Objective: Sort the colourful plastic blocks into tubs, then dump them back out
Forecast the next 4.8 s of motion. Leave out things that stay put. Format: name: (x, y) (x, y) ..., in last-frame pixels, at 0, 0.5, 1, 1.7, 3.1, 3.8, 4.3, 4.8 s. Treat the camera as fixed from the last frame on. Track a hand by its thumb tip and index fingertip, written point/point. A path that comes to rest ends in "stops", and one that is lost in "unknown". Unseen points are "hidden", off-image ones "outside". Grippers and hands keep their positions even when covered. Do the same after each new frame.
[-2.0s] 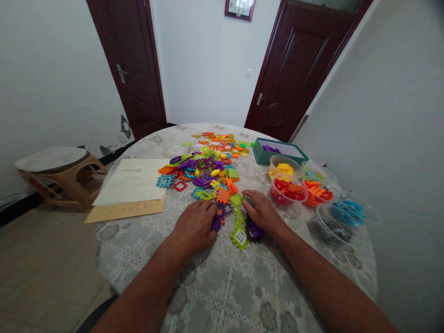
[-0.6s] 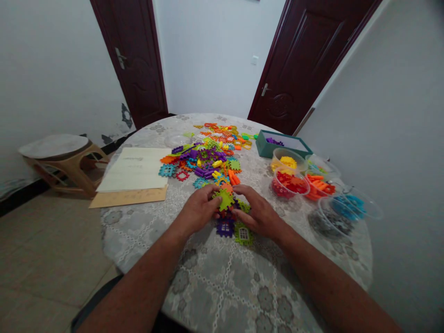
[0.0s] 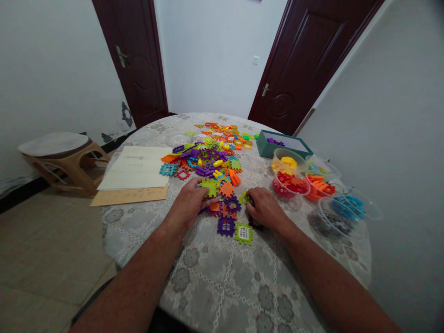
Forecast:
lime green toothed tile: (243, 198) (245, 189) (217, 192) (199, 186) hidden hidden hidden hidden
lime green window tile: (243, 233) (243, 233) (243, 233) (233, 199) (187, 182) (191, 182) (188, 182) (182, 182)
left hand: (213, 192)/(211, 181) (215, 195)/(216, 183) (221, 198)/(219, 182) (202, 182)/(198, 175) (189, 180)/(184, 168) (193, 178)/(187, 169) (189, 178)/(184, 168) (184, 176)/(179, 168)
right hand: (250, 203)/(247, 199) (254, 194)/(251, 193) (240, 214)/(237, 211) (236, 209)/(234, 197) (230, 185)/(231, 178) (260, 163)/(261, 163) (261, 161)/(259, 159) (213, 194)/(210, 186)

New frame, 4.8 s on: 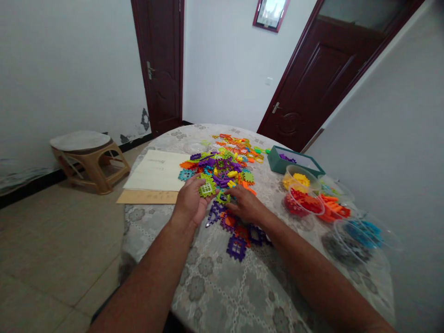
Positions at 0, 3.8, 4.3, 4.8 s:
right hand: (228, 203)/(225, 195) (380, 209)/(371, 204) (378, 211)/(366, 207) (259, 242)/(260, 215)

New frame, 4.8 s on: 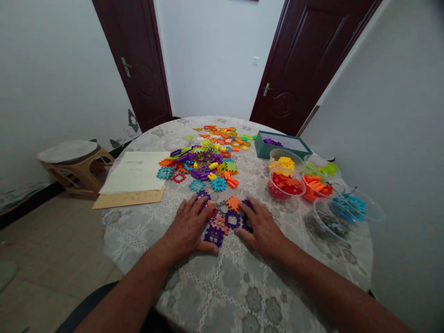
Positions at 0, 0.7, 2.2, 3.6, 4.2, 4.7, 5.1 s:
purple ridged block: (261, 218) (261, 218) (261, 218) (261, 218) (255, 200) (256, 200) (238, 198)
left hand: (217, 251)/(216, 205) (224, 239)/(222, 205) (215, 204)/(214, 196) (205, 203)/(204, 193) (197, 202)/(201, 194) (198, 198)/(200, 194) (215, 206)/(214, 194)
right hand: (238, 230)/(239, 204) (237, 203)/(232, 194) (263, 188)/(256, 192) (278, 226)/(265, 216) (261, 197)/(252, 190) (255, 206)/(250, 196) (235, 206)/(235, 193)

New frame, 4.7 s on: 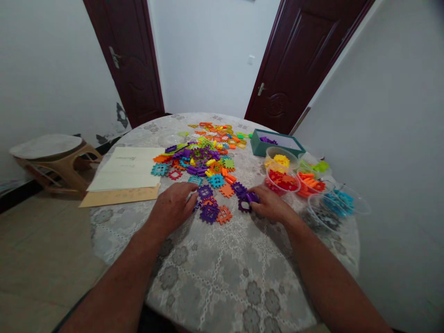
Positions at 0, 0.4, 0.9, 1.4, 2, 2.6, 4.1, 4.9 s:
purple ridged block: (253, 197) (236, 195) (185, 184) (193, 196) hidden hidden hidden hidden
purple window tile: (209, 214) (209, 214) (208, 215) (223, 200) (219, 203) (218, 205) (208, 208) hidden
purple frame tile: (245, 205) hidden hidden hidden hidden hidden (224, 208) (218, 202)
left hand: (196, 195)/(197, 191) (214, 202)/(213, 191) (182, 184)/(183, 178) (194, 189)/(192, 184) (214, 205)/(213, 194) (222, 211)/(221, 196) (215, 203)/(212, 192) (218, 206)/(214, 193)
right hand: (252, 203)/(246, 193) (233, 203)/(233, 189) (211, 228)/(207, 206) (223, 205)/(222, 205) (223, 203)/(224, 208) (224, 205)/(219, 194) (223, 205)/(230, 207) (218, 212)/(215, 202)

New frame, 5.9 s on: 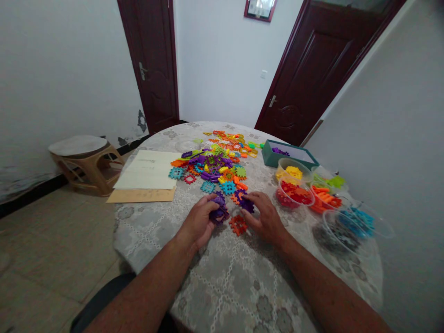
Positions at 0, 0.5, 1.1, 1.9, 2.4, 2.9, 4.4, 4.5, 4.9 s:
bunch of purple tiles: (245, 202) (230, 211) (231, 213) (231, 213) (239, 210) (228, 209) (287, 147) (280, 150) (280, 150)
left hand: (220, 207)/(218, 195) (229, 209)/(224, 196) (235, 215)/(232, 203) (237, 214)/(235, 203) (223, 197)/(219, 190) (227, 200)/(225, 195) (211, 198)/(211, 192) (209, 198)/(210, 191) (202, 200)/(203, 192)
right hand: (244, 210)/(242, 197) (233, 225)/(232, 200) (237, 225)/(236, 201) (236, 216)/(234, 202) (245, 213)/(242, 206) (228, 221)/(233, 212) (285, 142)/(292, 140) unknown

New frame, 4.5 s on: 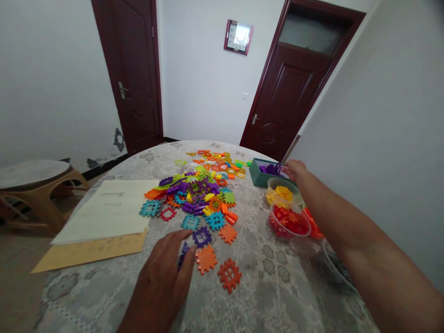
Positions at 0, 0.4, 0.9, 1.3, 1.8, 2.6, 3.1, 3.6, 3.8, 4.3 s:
orange window tile: (230, 275) (230, 275) (231, 273) (235, 265) (224, 263) (221, 261) (220, 262) (220, 261) (227, 267) (215, 253)
orange solid square tile: (206, 259) (206, 259) (206, 259) (206, 259) (210, 261) (214, 264) (215, 268) (217, 268) (225, 276) (213, 261)
left hand: (191, 249)/(193, 236) (182, 251)/(185, 237) (182, 264)/(188, 243) (184, 266)/(190, 245) (202, 272)/(203, 254) (213, 277)/(214, 252) (214, 280)/(211, 260) (216, 281)/(214, 254) (217, 284)/(209, 254) (216, 259)/(215, 250)

